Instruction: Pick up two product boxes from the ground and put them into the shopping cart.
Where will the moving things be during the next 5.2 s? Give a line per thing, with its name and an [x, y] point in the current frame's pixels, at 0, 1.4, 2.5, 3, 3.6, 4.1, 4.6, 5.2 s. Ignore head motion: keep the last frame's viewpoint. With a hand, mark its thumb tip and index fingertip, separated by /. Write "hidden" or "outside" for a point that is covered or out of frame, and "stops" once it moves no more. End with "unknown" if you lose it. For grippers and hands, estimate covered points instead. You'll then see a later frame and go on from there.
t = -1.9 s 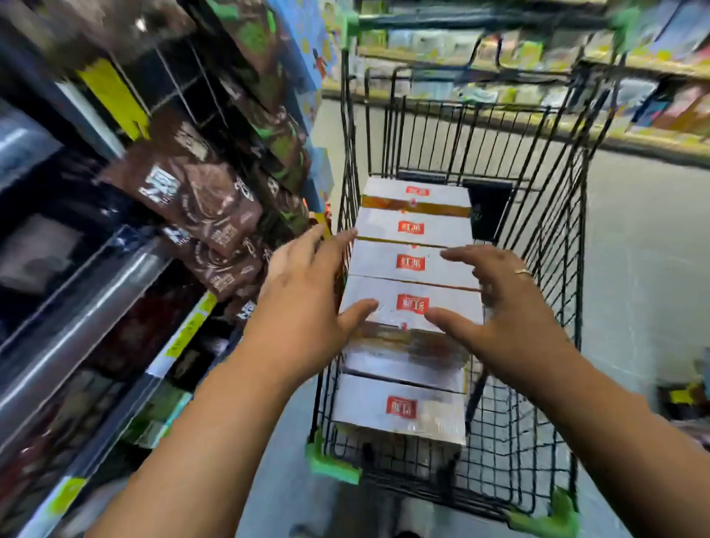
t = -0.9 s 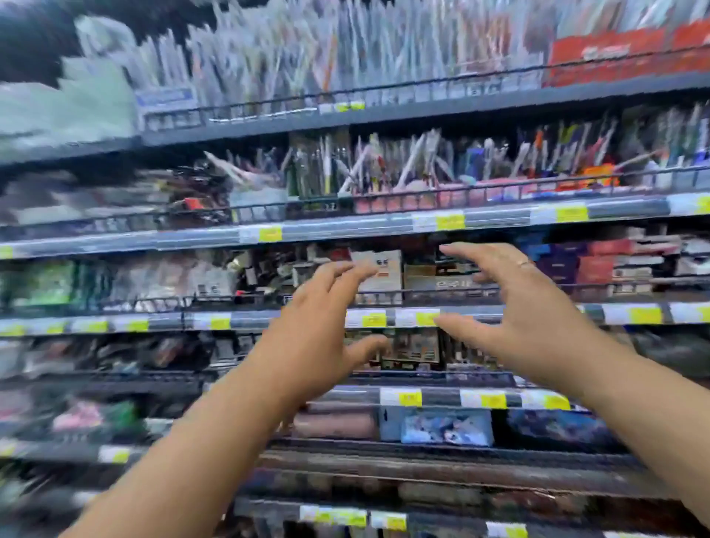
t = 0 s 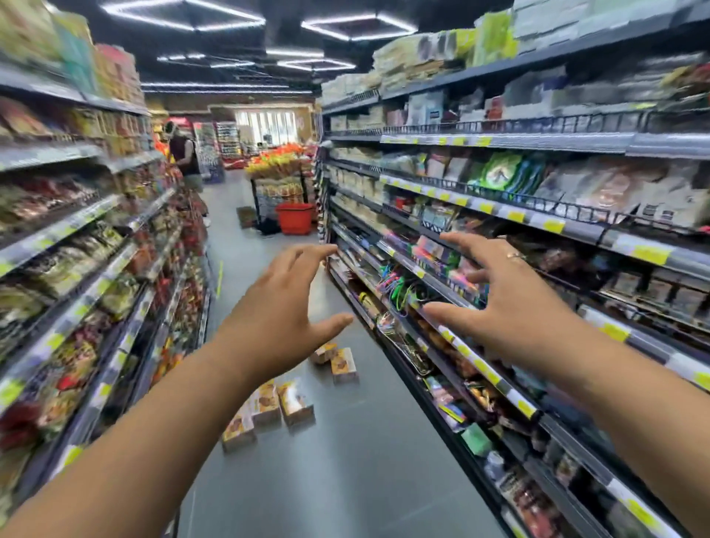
yellow and white snack box: [295, 402] [295, 402] [295, 402] [295, 402] [295, 389] [284, 314] [315, 249] [443, 263]
left hand: [346, 311]/[333, 238] [241, 263]/[227, 246] [274, 359]/[267, 357] [288, 400]/[275, 410] [287, 390]/[284, 395] [266, 316]/[265, 317] [289, 240]/[294, 238] [412, 227]/[424, 217]
right hand: [412, 303]/[425, 229] [254, 260]/[256, 240] [279, 349]/[286, 341] [289, 387]/[292, 375] [287, 372]/[291, 365] [282, 296]/[293, 289] [314, 242]/[328, 235] [417, 258]/[439, 255]

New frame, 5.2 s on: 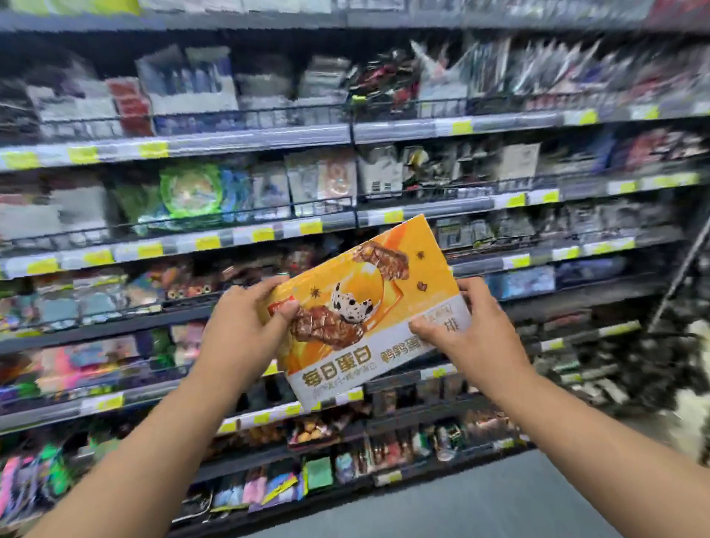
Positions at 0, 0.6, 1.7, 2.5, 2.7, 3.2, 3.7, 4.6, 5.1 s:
yellow and white snack box: [368, 313] [676, 288] outside outside outside outside outside hidden hidden
left hand: [309, 295]/[303, 270] [614, 237]/[616, 217] outside outside outside outside outside [647, 265]/[637, 199] [424, 391]/[373, 358]
right hand: [422, 321]/[456, 291] outside outside outside outside outside outside [692, 258]/[641, 186] [433, 348]/[364, 281]

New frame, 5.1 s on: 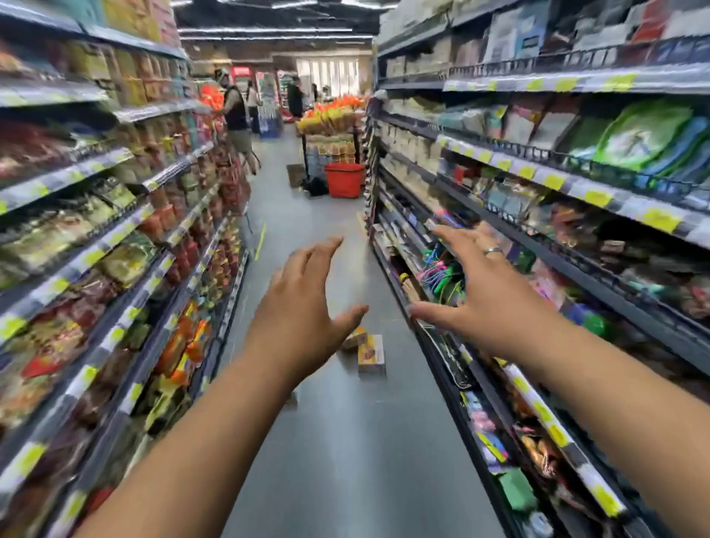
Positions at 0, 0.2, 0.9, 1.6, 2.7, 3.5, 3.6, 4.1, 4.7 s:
yellow and white snack box: [279, 382] [279, 382] [279, 382] [279, 382] [279, 381] [236, 316] [219, 297] [186, 242] [215, 245]
left hand: [365, 302]/[340, 230] [285, 300]/[260, 251] [249, 279]/[236, 256] [245, 293]/[229, 292] [277, 391]/[257, 401] [227, 324]/[207, 331] [211, 307]/[192, 309] [174, 255]/[148, 251] [238, 248]/[223, 224]
right hand: [408, 307]/[427, 222] [318, 301]/[327, 240] [261, 273]/[268, 246] [254, 283]/[253, 271] [274, 376]/[262, 369] [238, 311]/[232, 297] [223, 295]/[216, 281] [184, 247]/[157, 231] [209, 242]/[131, 214]

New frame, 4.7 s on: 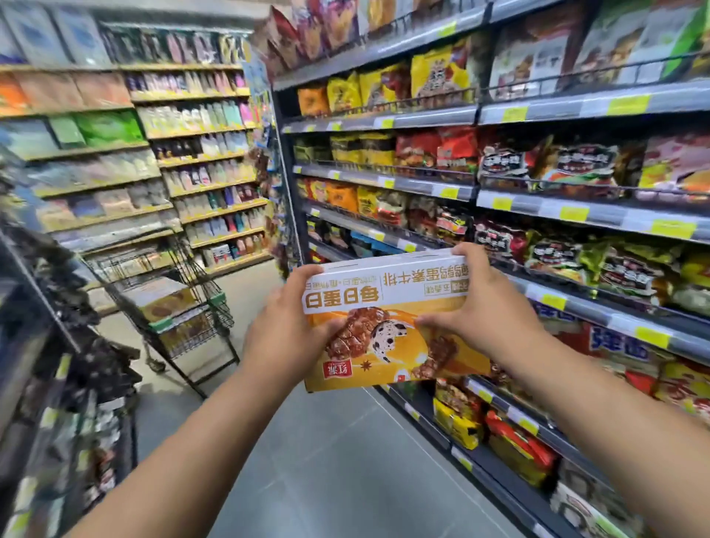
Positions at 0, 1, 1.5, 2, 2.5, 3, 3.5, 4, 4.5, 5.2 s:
yellow and white snack box: [390, 322] [150, 218] [104, 207] [109, 218] [132, 257] [149, 281] [156, 291] [140, 249] [140, 249] hidden
left hand: [332, 309]/[309, 262] [126, 233]/[99, 214] [93, 219]/[72, 208] [101, 235]/[85, 227] [127, 275]/[115, 271] [144, 300]/[135, 299] [148, 311]/[139, 310] [135, 254]/[128, 252] [136, 190]/[134, 180] [205, 193]/[217, 172]
right hand: [396, 315]/[434, 246] [162, 225]/[172, 193] [125, 218]/[135, 194] [126, 231]/[132, 212] [150, 269]/[156, 255] [170, 291]/[176, 280] [176, 299]/[180, 292] [156, 258]/[158, 249] [143, 196]/[155, 180] [196, 198]/[214, 176]

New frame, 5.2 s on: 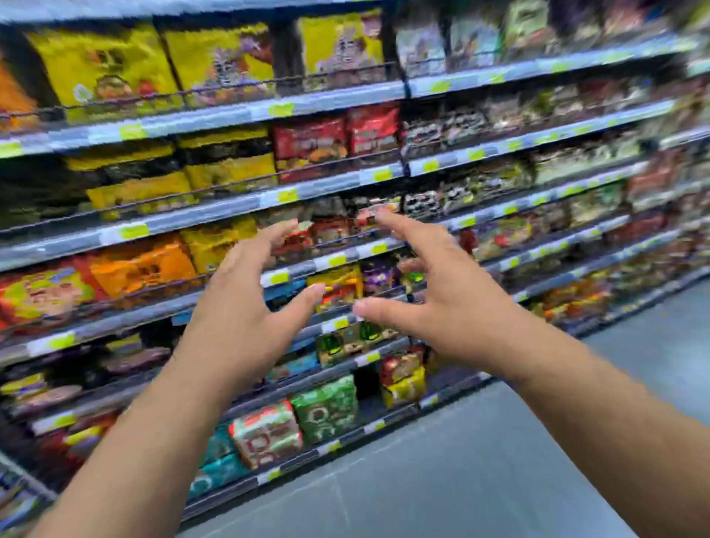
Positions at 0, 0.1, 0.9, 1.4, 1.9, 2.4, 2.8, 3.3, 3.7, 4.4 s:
yellow and white snack box: hidden hidden [604, 390] [604, 390] [604, 390] [604, 390] [605, 391] [632, 354] [646, 267] [598, 189]
left hand: [358, 280]/[332, 211] [474, 265]/[452, 202] [674, 226]/[681, 194] [693, 249]/[689, 233] [632, 305]/[619, 299] [600, 368]/[579, 357] [595, 386]/[588, 385] [617, 346]/[603, 342] [632, 258]/[614, 257] [603, 179]/[577, 175]
right hand: [380, 299]/[396, 205] [497, 277]/[512, 194] [679, 229]/outside [706, 253]/outside [659, 308]/[679, 305] [630, 366]/[647, 361] [615, 380]/[628, 377] [648, 345]/[669, 344] [675, 263]/[689, 256] [630, 177]/[623, 164]

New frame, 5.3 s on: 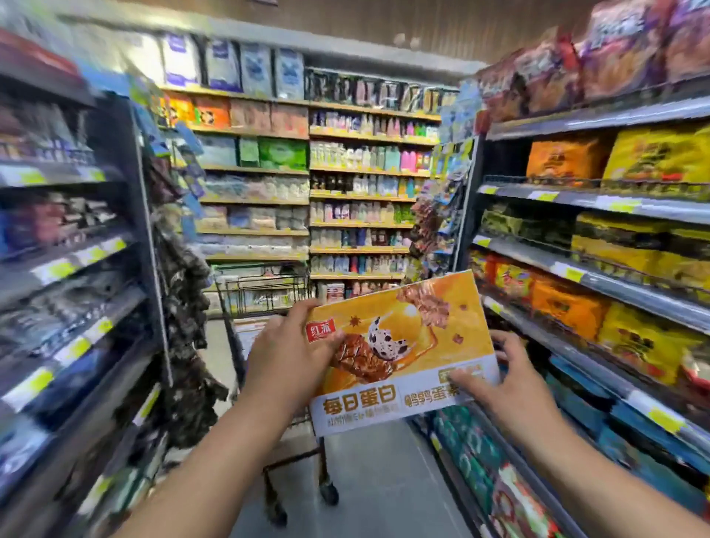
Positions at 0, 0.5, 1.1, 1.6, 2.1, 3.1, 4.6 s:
yellow and white snack box: [399, 353] [270, 297] [261, 286] [251, 293] [246, 301] [237, 250] hidden
left hand: [344, 325]/[321, 295] [239, 287]/[225, 273] [243, 283]/[234, 275] [236, 294]/[227, 288] [233, 303]/[226, 294] [281, 251]/[281, 240] unknown
right hand: [453, 375]/[477, 339] [303, 310]/[315, 292] [279, 301]/[288, 290] [264, 305]/[272, 297] [256, 312]/[267, 306] [288, 252]/[304, 240] unknown

